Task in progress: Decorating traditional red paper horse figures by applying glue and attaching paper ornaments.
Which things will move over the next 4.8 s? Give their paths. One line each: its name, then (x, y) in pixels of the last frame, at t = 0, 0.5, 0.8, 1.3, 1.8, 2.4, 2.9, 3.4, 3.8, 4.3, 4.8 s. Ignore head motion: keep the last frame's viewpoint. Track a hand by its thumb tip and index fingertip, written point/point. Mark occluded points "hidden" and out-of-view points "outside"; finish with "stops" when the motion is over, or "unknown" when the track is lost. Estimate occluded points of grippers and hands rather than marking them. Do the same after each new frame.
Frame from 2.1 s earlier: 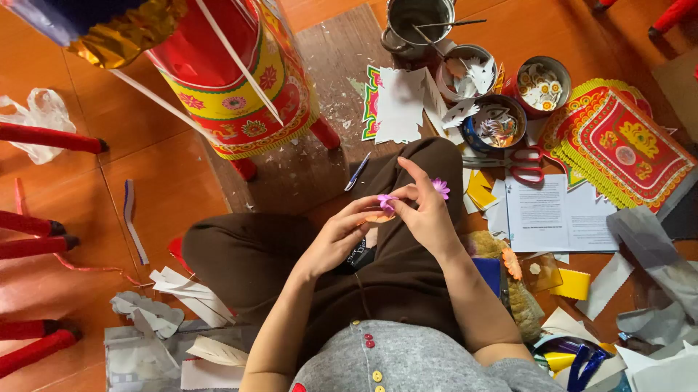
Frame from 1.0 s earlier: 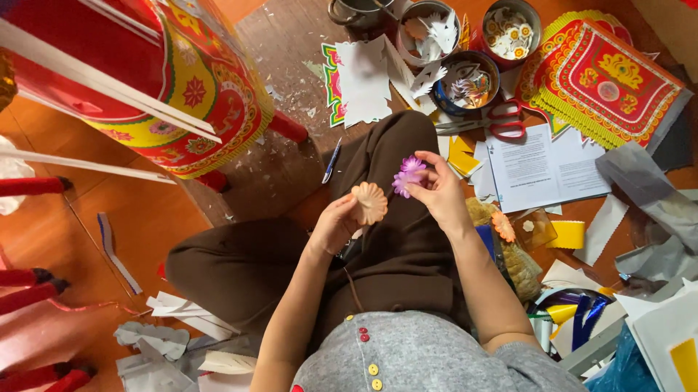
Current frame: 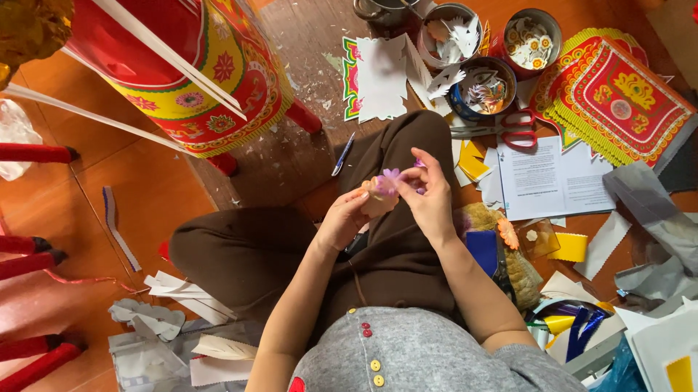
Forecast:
peach paper flower: (377, 198) (370, 188) (375, 188) (383, 196) (372, 193) (369, 189) (361, 186) (333, 173) (329, 170) (336, 172) (365, 185)
purple paper flower: (389, 182) (372, 200) (377, 195) (383, 201) (372, 193) (368, 190) (362, 184) (334, 173) (329, 169) (337, 171) (366, 184)
left hand: (373, 190)/(383, 185) (366, 187)/(375, 183) (367, 191)/(375, 188) (377, 190)/(380, 195) (365, 190)/(365, 197) (372, 197)/(371, 195) (367, 183)/(368, 179) (329, 173)/(338, 163) (317, 167)/(328, 171) (332, 181)/(337, 170) (367, 179)/(368, 181)
right hand: (395, 180)/(412, 149) (374, 202)/(380, 171) (378, 194)/(385, 168) (377, 200)/(391, 155) (383, 192)/(401, 149) (387, 197)/(367, 194) (402, 170)/(384, 164) (368, 5)/outside (365, 7)/outside (353, 184)/(338, 174) (371, 211)/(367, 192)

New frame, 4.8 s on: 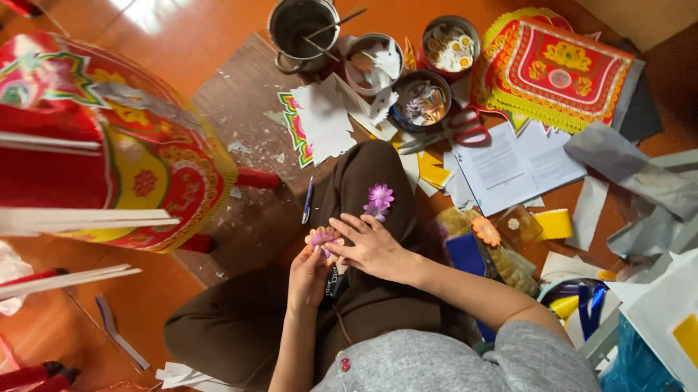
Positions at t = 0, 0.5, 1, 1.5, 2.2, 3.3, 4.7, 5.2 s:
peach paper flower: (324, 242) (324, 222) (318, 230) (318, 230) (305, 250) (308, 247) (313, 254) (289, 233)
purple paper flower: (324, 241) (324, 221) (318, 229) (319, 230) (305, 248) (308, 247) (313, 254) hidden
left hand: (322, 238)/(324, 238) (320, 221)/(323, 220) (312, 233)/(319, 223) (312, 233)/(317, 227) (300, 249)/(301, 253) (300, 248)/(310, 246) (318, 252)/(318, 249) (284, 236)/(301, 233)
right hand: (339, 263)/(329, 247) (375, 206)/(367, 188) (431, 140)/(439, 115) (425, 136)/(425, 138) (441, 136)/(444, 122) (335, 263)/(308, 257) (324, 248)/(318, 219) (298, 239)/(292, 237)

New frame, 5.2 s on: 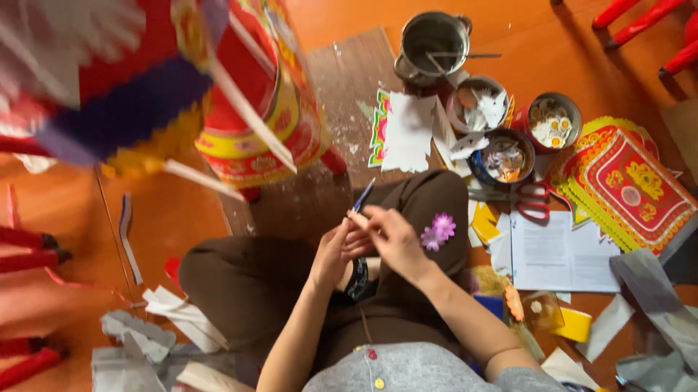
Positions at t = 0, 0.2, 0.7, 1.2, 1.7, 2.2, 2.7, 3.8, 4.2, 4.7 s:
peach paper flower: (358, 219) (352, 209) (344, 201) (351, 204) (321, 199) (314, 206) (315, 211) (347, 179) (353, 194) (318, 248)
thin glue stick: (440, 68) (440, 68) (432, 60) (417, 78) (419, 91) (354, 246) (362, 236) (440, 58) (449, 89) (449, 89)
left hand: (350, 220)/(360, 223) (352, 224)/(351, 219) (337, 210)/(344, 208) (341, 206)/(355, 200) (307, 208)/(315, 196) (301, 221)/(311, 206) (303, 225)/(315, 210) (331, 180)/(349, 165) (331, 204)/(353, 182) (334, 281)/(310, 234)
right hand: (367, 228)/(366, 224) (348, 232)/(341, 213) (437, 73)/(434, 55) (425, 100)/(423, 91) (431, 135)/(434, 118) (395, 265)/(375, 256) (404, 258)/(384, 247) (448, 81)/(453, 47) (378, 199)/(386, 182) (334, 265)/(344, 249)

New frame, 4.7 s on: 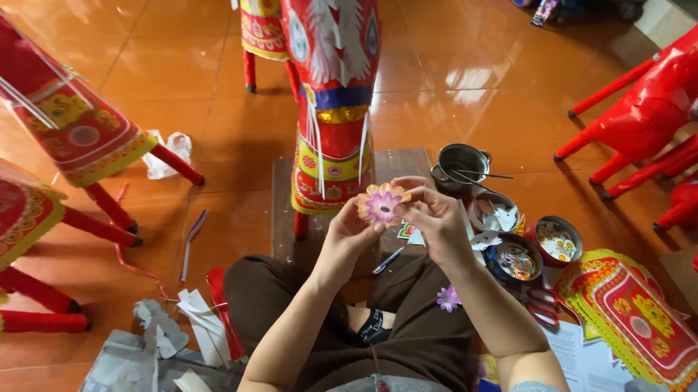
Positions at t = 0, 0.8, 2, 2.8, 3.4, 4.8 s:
peach paper flower: (384, 204) (365, 178) outside outside outside outside
purple paper flower: (384, 207) (365, 183) outside outside outside outside
left hand: (387, 226)/(380, 199) (360, 199)/(346, 206) outside outside outside outside
right hand: (392, 211)/(398, 208) (356, 199)/(370, 198) outside outside outside outside

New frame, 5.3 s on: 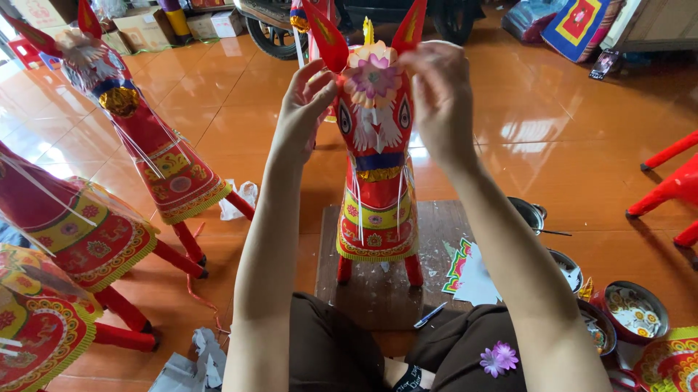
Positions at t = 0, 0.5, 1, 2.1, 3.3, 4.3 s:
decorated red paper horse: (377, 187) (377, 187) (377, 187) (280, 125) (249, 115) (272, 118)
left hand: (333, 84)/(325, 63) (309, 118)/(309, 107) (332, 288)/(332, 278) (294, 212)/(292, 210) (256, 192)/(241, 183) (364, 296)/(366, 290)
right hand: (419, 73)/(403, 59) (442, 99)/(424, 89) (415, 267)/(415, 252) (351, 273)/(355, 257) (356, 276)/(358, 258) (399, 257)/(395, 248)

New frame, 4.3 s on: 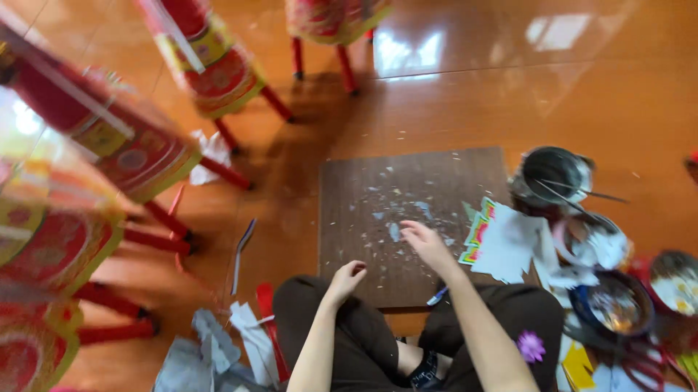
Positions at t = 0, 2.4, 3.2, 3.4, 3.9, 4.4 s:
plain red paper horse: hidden outside (534, 135) (390, 153) (401, 152) (384, 152)
left hand: (366, 271)/(367, 263) (568, 297)/(554, 302) (375, 254)/(369, 233) (333, 232)/(313, 204) (358, 249)/(342, 230) (354, 242)/(336, 228)
right hand: (406, 235)/(401, 222) outside (479, 264)/(496, 249) (434, 284)/(442, 270) (442, 226)/(460, 214) (435, 231)/(445, 221)

